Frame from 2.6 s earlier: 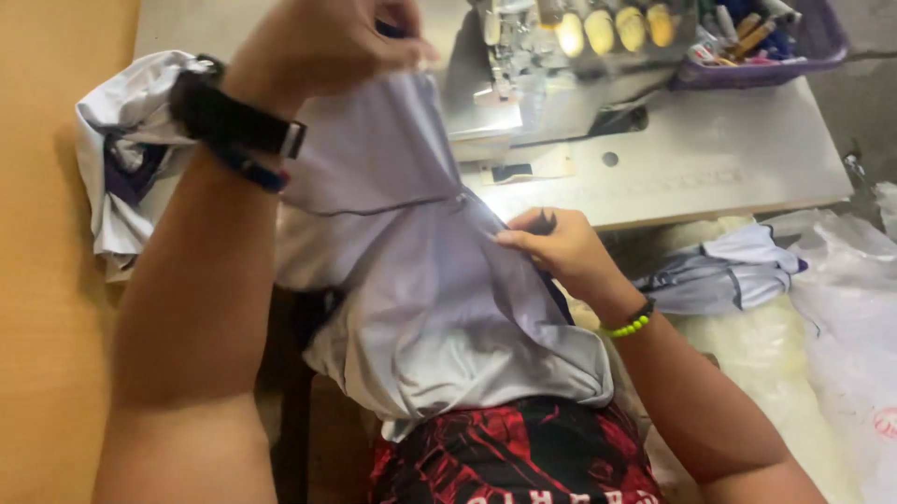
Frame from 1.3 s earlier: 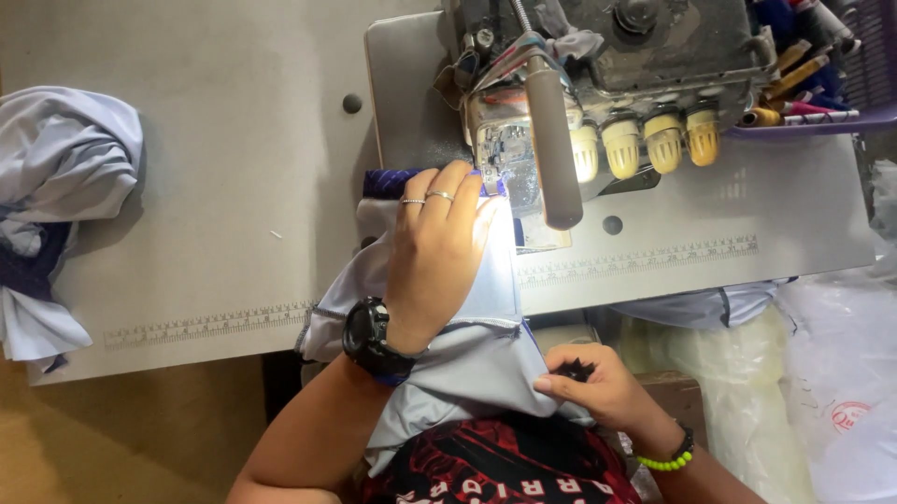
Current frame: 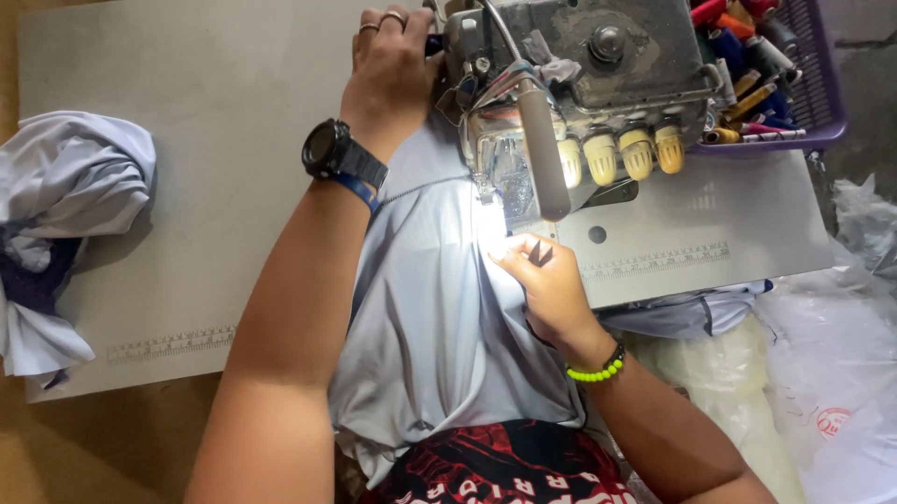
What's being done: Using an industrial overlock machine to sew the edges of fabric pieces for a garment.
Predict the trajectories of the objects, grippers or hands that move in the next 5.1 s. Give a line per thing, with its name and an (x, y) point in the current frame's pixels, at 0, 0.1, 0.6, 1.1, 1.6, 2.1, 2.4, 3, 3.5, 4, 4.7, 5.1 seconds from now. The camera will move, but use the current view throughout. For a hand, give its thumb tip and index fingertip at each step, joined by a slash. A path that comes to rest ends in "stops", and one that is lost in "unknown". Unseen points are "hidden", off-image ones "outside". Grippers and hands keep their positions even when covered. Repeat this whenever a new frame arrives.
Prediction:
light grey jersey with navy cuffs: (428, 301) (426, 303) (450, 342) (414, 355) (434, 326) (292, 286) (316, 286) (328, 469) outside outside outside outside
small dark thread snips: (540, 256) (538, 251) (591, 262) (484, 294) (583, 260) (486, 352) (485, 409) outside outside outside outside outside
left hand: (440, 53)/(434, 25) (437, 45)/(432, 22) (417, 251)/(427, 263) (457, 324)/(458, 319) (378, 401)/(332, 393) unknown
right hand: (497, 252)/(497, 261) (495, 247)/(506, 266) (585, 273)/(595, 254) (496, 286)/(477, 287) (545, 264)/(551, 244) (450, 348)/(463, 335) (455, 422)/(464, 420) outside outside outside outside outside

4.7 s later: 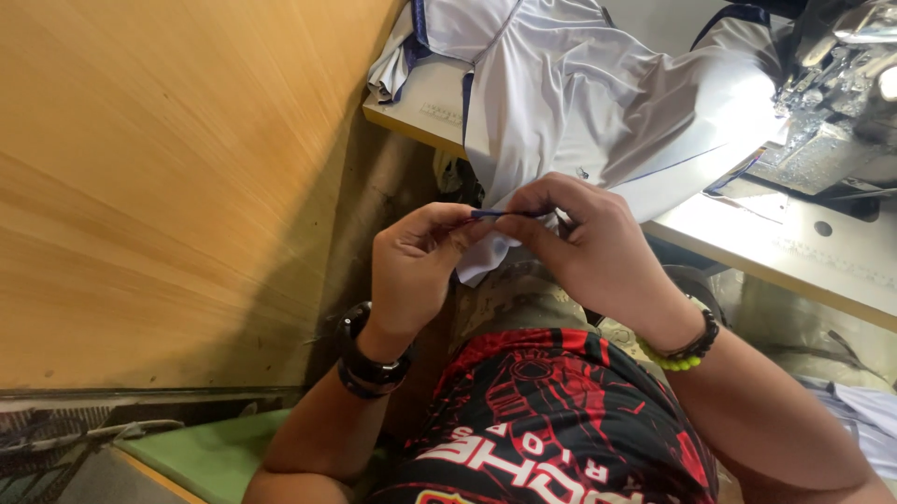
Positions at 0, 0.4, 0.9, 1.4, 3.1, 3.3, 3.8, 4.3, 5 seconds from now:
light grey jersey with navy cuffs: (582, 112) (584, 109) (590, 98) (562, 92) (695, 70) (642, 69) (634, 59) (589, 63) outside
small dark thread snips: (563, 223) (560, 213) (560, 192) (582, 173) hidden hidden hidden hidden hidden
left hand: (482, 227)/(477, 218) (470, 221)/(462, 211) (457, 198)/(451, 190) (401, 167)/(394, 162) (694, 177)/(657, 184) (753, 120)/(757, 115) (772, 75)/(755, 86) (718, 37)/(762, 25) (716, 47)/(724, 27)
right hand: (503, 217)/(514, 215) (506, 209)/(510, 208) (517, 191)/(518, 177) (560, 170)/(554, 158) (757, 241)/(725, 223) (722, 256)/(705, 243) (779, 242)/(751, 224) (791, 153)/(777, 149) (745, 99)/(745, 92)

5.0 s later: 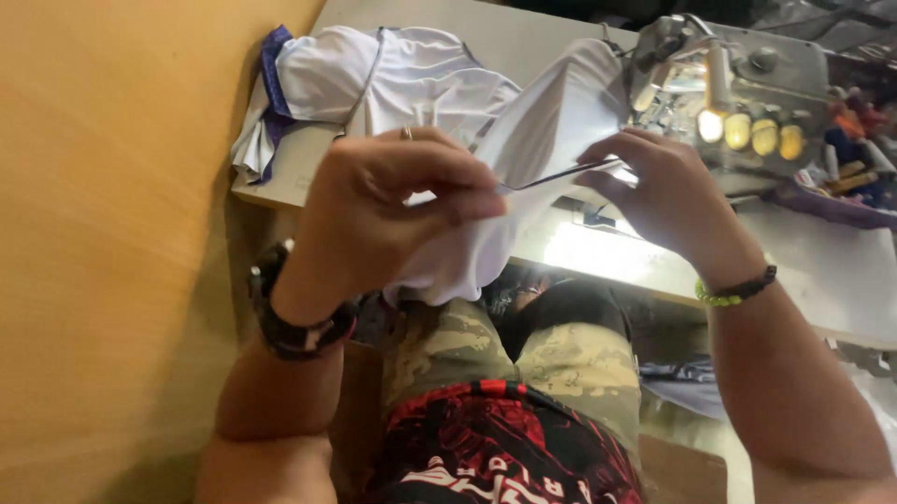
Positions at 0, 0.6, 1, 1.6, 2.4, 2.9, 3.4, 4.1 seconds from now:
light grey jersey with navy cuffs: (448, 119) (518, 199) (466, 167) (475, 130) (460, 135) (469, 116) (448, 122) (436, 128)
left hand: (494, 213)/(494, 196) (501, 317)/(526, 314) (575, 146)/(590, 139) (616, 122)/(611, 139) (627, 62)/(624, 56) (614, 126)/(611, 135) (603, 87)/(634, 59) (616, 105)/(638, 89)
right hand: (581, 177)/(581, 168) (625, 399)/(599, 374) (566, 430)/(548, 413) (592, 410)/(579, 398) (614, 303)/(604, 292) (618, 253)/(606, 247) (632, 195)/(621, 186) (629, 190)/(625, 181)

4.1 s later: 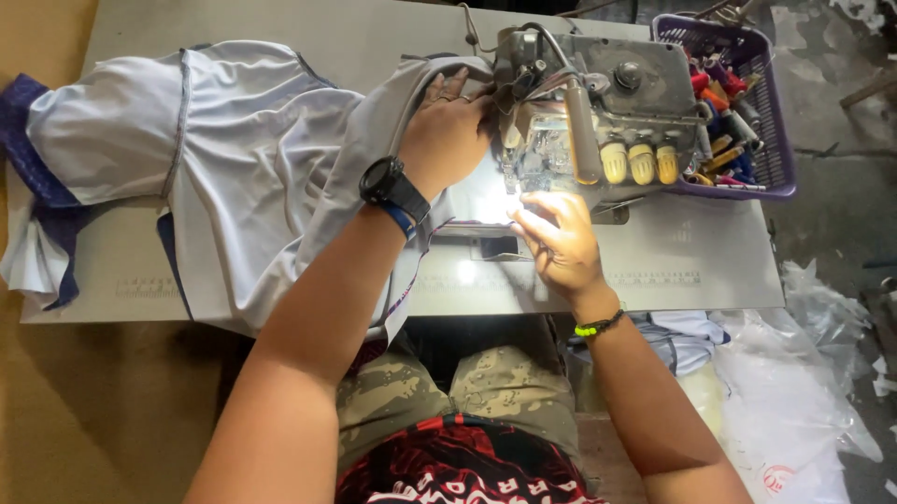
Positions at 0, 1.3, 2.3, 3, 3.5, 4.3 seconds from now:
light grey jersey with navy cuffs: (280, 189) (246, 193) (209, 242) (747, 409) (380, 249) (288, 227)
small dark thread snips: hidden (497, 187) (553, 316) hidden hidden hidden
left hand: (488, 120)/(509, 97) (362, 150)/(353, 148) (273, 161)/(262, 154) (458, 285)/(460, 262) (174, 147)/(138, 142) (37, 172)/(32, 140)
right hand: (518, 225)/(512, 215) (490, 205)/(517, 208) (523, 326)/(541, 325) (882, 327)/(872, 321) (557, 154)/(566, 184) (266, 351)/(296, 306)

